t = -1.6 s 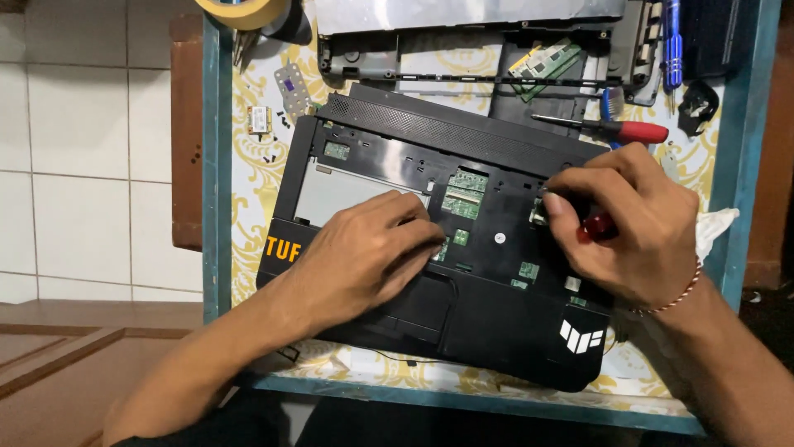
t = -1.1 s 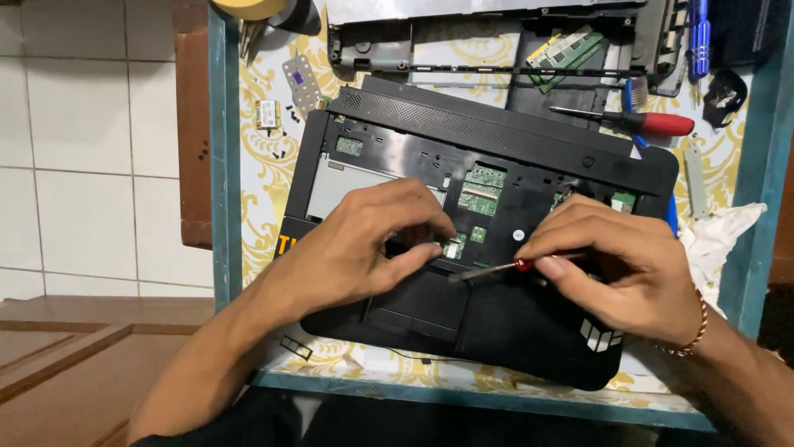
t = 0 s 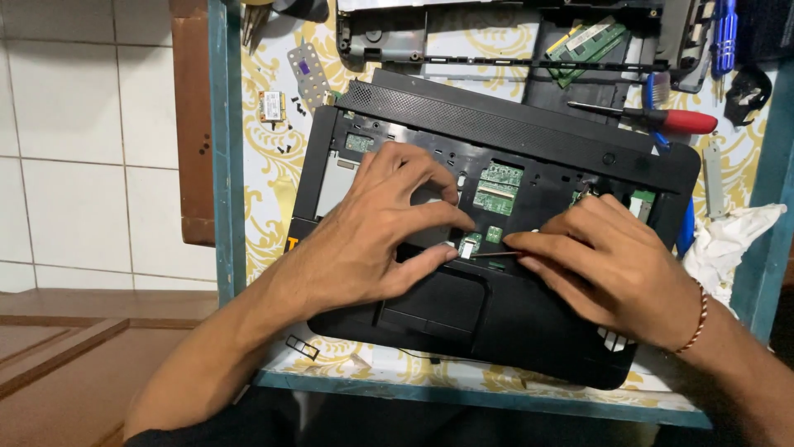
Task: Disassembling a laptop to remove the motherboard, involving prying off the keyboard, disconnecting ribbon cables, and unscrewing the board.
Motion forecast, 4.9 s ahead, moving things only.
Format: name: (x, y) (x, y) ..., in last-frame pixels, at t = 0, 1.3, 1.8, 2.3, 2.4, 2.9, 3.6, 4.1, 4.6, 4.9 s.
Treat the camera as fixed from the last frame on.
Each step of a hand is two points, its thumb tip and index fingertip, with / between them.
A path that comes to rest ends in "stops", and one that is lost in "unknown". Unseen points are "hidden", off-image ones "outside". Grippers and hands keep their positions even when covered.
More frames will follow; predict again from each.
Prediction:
small screwdriver with translucent red handle: (521, 253) (513, 264) (553, 244) (620, 170) (616, 175) (639, 175) (643, 182) (641, 192) (642, 191) (635, 195)
left hand: (456, 253)/(466, 228) (473, 264)/(464, 254) (465, 271)/(466, 264) (481, 278)/(475, 259) (500, 294)/(477, 259) (590, 200)/(621, 137) (602, 169)/(620, 149) (598, 157)/(605, 153) (590, 178)/(590, 156) (586, 162)/(585, 160)
right hand: (525, 260)/(512, 237) (522, 274)/(520, 260) (564, 256)/(556, 240) (589, 218)/(614, 162) (589, 213)/(610, 169) (591, 216)/(645, 181) (594, 204)/(635, 137) (603, 212)/(658, 188) stops

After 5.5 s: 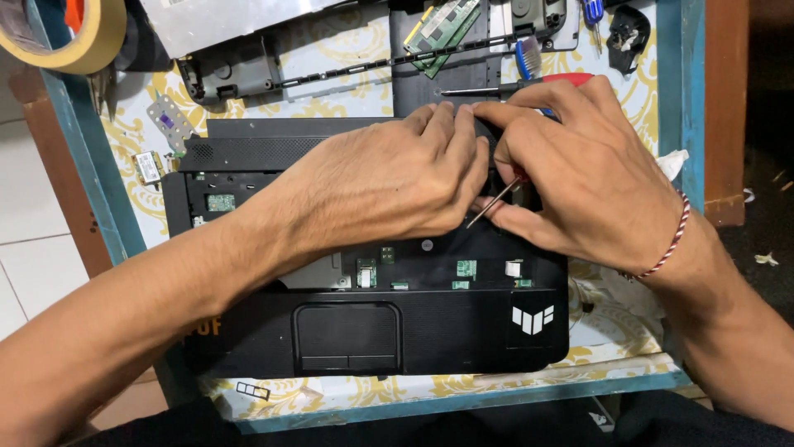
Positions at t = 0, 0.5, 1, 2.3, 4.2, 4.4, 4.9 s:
black laptop palmrest chassis: (370, 251) (379, 252) (369, 253) (326, 289) (338, 296) (376, 276) (392, 259)
small screwdriver with translucent red handle: (514, 184) (540, 154) (530, 150) (600, 90) hidden hidden hidden
black coin-cell battery with wire: hidden hidden hidden hidden (415, 161) (473, 158) (475, 184)
left hand: (472, 166)/(464, 133) (455, 184)/(478, 140) (454, 194)/(468, 145) (244, 160)/(216, 82) (38, 354)/(23, 296) (151, 278)/(136, 282) (226, 313)/(224, 303)
right hand: (479, 196)/(526, 175) (501, 153)/(547, 151) (485, 173)/(536, 151) (548, 103)/(599, 114) unknown

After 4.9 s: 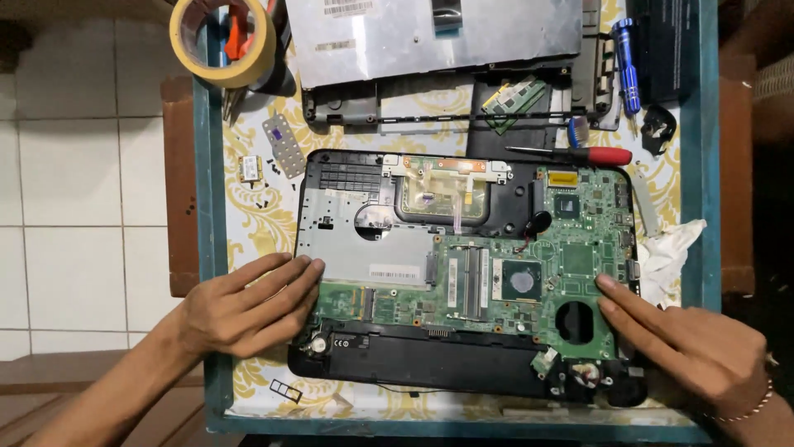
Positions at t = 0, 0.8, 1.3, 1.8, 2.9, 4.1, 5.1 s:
black laptop palmrest chassis: (466, 273) (452, 263) stops
small screwdriver with translucent red handle: hidden (596, 306) (527, 275) (511, 286) (511, 299) (530, 299) (520, 296)
left hand: (319, 298)/(317, 289) (386, 230)/(402, 175) (493, 239)/(501, 170) (489, 237)/(497, 171) (485, 241)/(496, 181) stops
right hand: (659, 307)/(606, 289) (556, 279)/(563, 250) (517, 257)/(521, 237) (547, 249)/(522, 238) (535, 244)/(535, 244) (555, 262)/(523, 248) (525, 252)/(520, 253)

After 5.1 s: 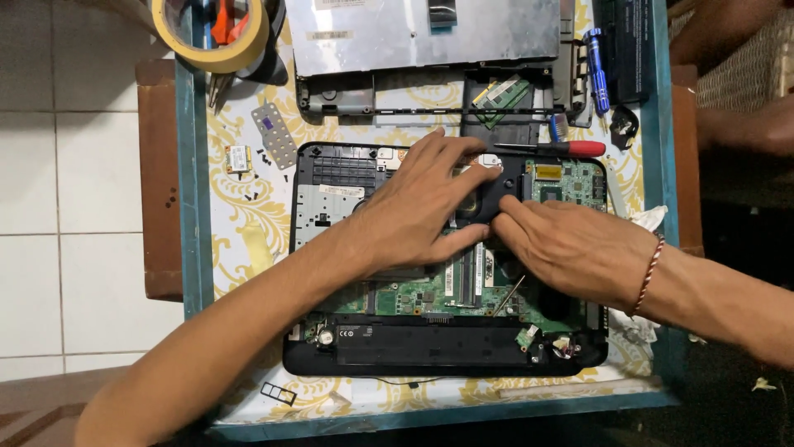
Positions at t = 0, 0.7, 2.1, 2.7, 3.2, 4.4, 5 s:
small screwdriver with translucent red handle: (517, 284) (512, 286) (516, 281) (509, 287) (510, 285) (509, 291) (610, 212)
left hand: (489, 231)/(496, 173) (491, 232)/(498, 172) (491, 233)/(497, 173) (490, 232)/(496, 174) (491, 233)/(496, 174) (490, 234)/(495, 176) (498, 249)/(508, 221)
right hand: (520, 243)/(515, 244) (529, 240)/(517, 243) (519, 256)/(523, 236) (528, 245)/(515, 227) (533, 241)/(518, 227) (541, 243)/(516, 226) (595, 164)/(592, 148)

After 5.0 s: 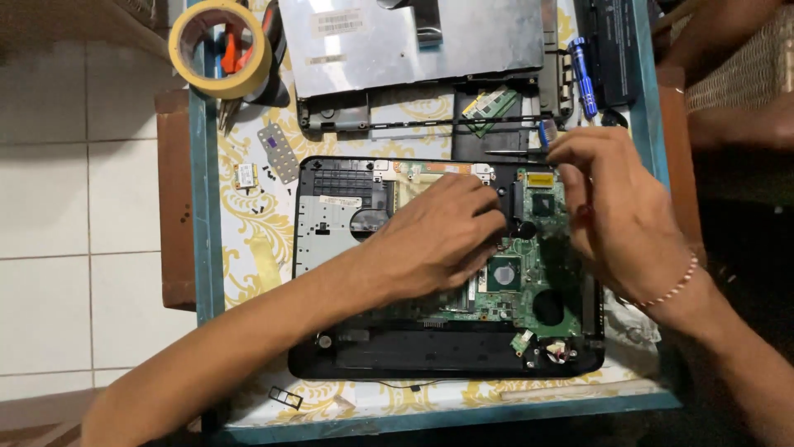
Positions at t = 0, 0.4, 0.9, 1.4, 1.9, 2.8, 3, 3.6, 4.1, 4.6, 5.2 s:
small screwdriver with translucent red handle: (583, 214) (580, 188) (567, 183) (572, 180) (539, 142) (540, 153) (544, 154) (528, 196) (527, 192) (567, 112) (548, 94)
black coin-cell battery with wire: (526, 230) (529, 231) (531, 211) (535, 181) (486, 138) (473, 137) (476, 132) (460, 153) (454, 166) (515, 82) (509, 107)
left hand: (486, 254)/(492, 227) (474, 263)/(490, 248) (501, 255)/(501, 258) (519, 210)/(502, 204) (454, 168)/(455, 164) (425, 140)/(429, 136) (427, 143)/(428, 140) (442, 166)/(440, 124) (442, 172)/(444, 148) (418, 152)/(427, 122) (421, 170)/(419, 158)
right hand: (566, 169)/(562, 153) (575, 148)/(565, 139) (557, 152)/(550, 151) (563, 145)/(555, 147) (510, 127)/(485, 134) (470, 143)/(462, 122) (476, 143)/(464, 123) (479, 160)/(473, 166) (470, 166)/(464, 140) (521, 88)/(514, 87) (525, 87)/(531, 92)

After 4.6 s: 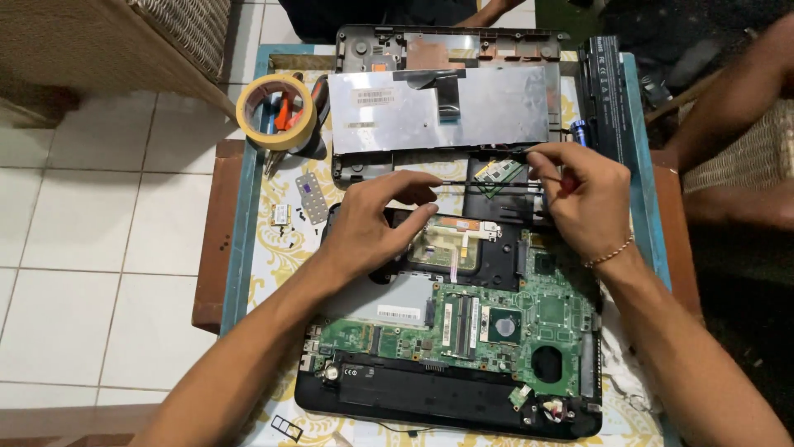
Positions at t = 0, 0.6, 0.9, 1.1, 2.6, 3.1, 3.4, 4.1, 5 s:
small screwdriver with translucent red handle: (566, 184) (551, 166) (548, 177) (548, 180) (534, 194) (539, 196) (540, 197) (548, 195) (568, 187)
black coin-cell battery with wire: (520, 155) (515, 175) (515, 175) (515, 175) hidden hidden hidden hidden hidden
left hand: (432, 209)/(441, 184) (434, 223)/(433, 213) (434, 226)/(432, 215) (435, 227)/(430, 217) (468, 376)/(491, 283) (472, 368)/(480, 282) (474, 371)/(476, 285) (479, 379)/(471, 288) (475, 368)/(485, 277)
right hand: (526, 161)/(519, 159) (530, 159)/(536, 163) (523, 153)/(528, 167) (518, 155)/(522, 175) (515, 175)/(520, 194) (514, 178)/(526, 196) (514, 179)/(531, 200) (521, 176)/(535, 200) (549, 168)/(536, 181)

